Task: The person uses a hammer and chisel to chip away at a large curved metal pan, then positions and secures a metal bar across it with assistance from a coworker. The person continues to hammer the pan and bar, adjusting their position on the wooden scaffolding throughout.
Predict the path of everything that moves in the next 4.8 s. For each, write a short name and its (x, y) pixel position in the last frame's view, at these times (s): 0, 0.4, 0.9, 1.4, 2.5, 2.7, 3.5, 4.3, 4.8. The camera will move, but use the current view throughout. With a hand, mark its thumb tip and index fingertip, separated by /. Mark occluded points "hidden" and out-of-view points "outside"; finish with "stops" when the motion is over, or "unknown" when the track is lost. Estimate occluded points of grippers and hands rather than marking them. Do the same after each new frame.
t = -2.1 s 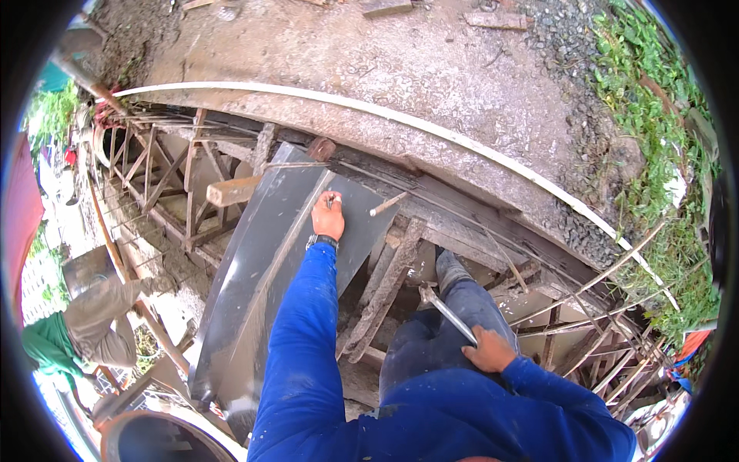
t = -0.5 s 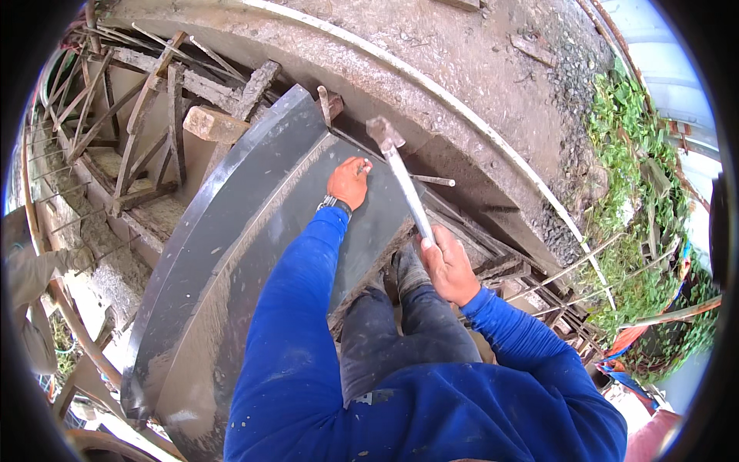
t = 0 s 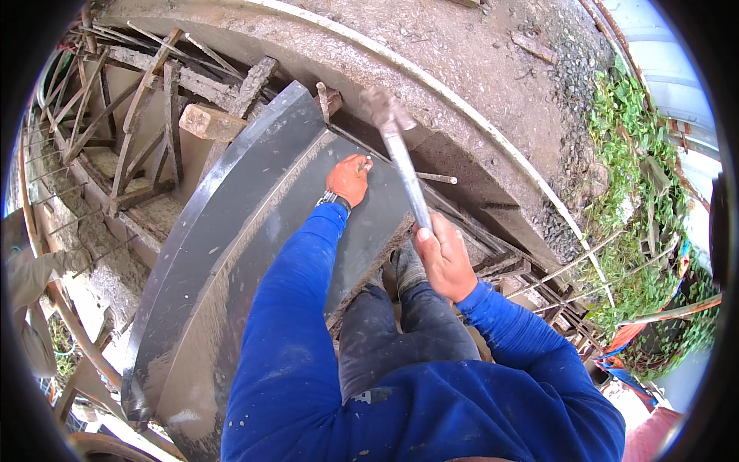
claw hammer with metal handle: (403, 165) (397, 173) (402, 167) (433, 152) (385, 201) (388, 199) (399, 184) (403, 173) (428, 159)
left hand: (368, 167)/(366, 165) (367, 168)/(367, 166) (366, 172)/(367, 170) (363, 172)/(367, 170) (353, 174)/(359, 167) (351, 169)/(354, 164) (370, 166)/(368, 164) stops
right hand: (422, 232)/(421, 234) (420, 231)/(424, 238) (423, 229)/(426, 237) (433, 228)/(432, 234) (404, 245)/(411, 249) (406, 243)/(411, 249) (420, 234)/(427, 237) (417, 230)/(424, 231) (424, 227)/(426, 222)

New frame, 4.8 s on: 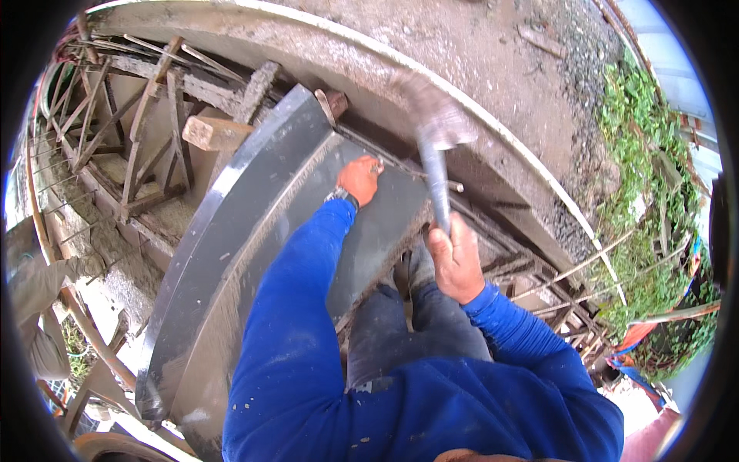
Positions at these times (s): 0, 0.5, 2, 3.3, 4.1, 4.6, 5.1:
claw hammer with metal handle: (435, 164) (456, 158) (430, 151) (414, 194) (440, 162) (446, 244) (415, 283)
small metal nail: (378, 166) (378, 169) (348, 173) (354, 169) (352, 170) hidden hidden
left hand: (379, 169)/(379, 169) (379, 170)/(380, 168) (351, 172)/(351, 170) (356, 169)/(356, 167) (356, 170)/(356, 168) (377, 217)/(368, 206) (358, 262)/(356, 221)
right hand: (431, 234)/(434, 228) (430, 238)/(434, 237) (440, 237)/(440, 247) (431, 246)/(435, 262) (443, 246)/(444, 256) (458, 303)/(465, 302) (442, 332)/(445, 323)

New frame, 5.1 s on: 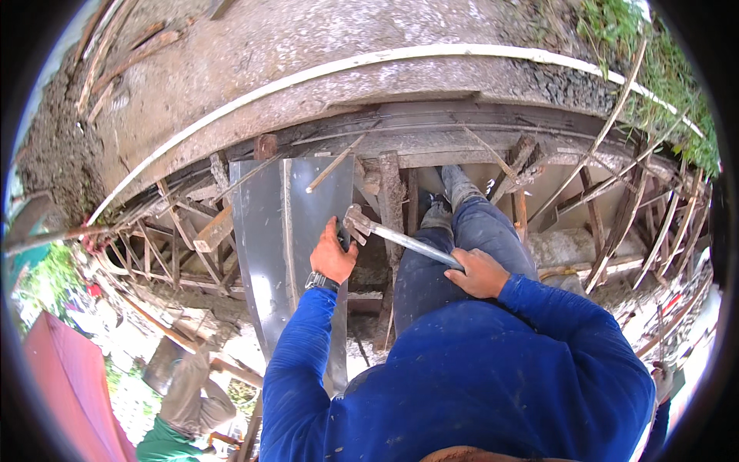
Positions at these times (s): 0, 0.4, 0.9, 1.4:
claw hammer with metal handle: (402, 240) (410, 238) (421, 236) (411, 250)
left hand: (352, 245)/(331, 218) (348, 245)/(332, 216) (350, 239)/(336, 213) (337, 239)/(326, 213)
right hand: (449, 275)/(456, 261) (451, 275)/(458, 264) (462, 274)/(471, 262) (455, 284)/(462, 271)

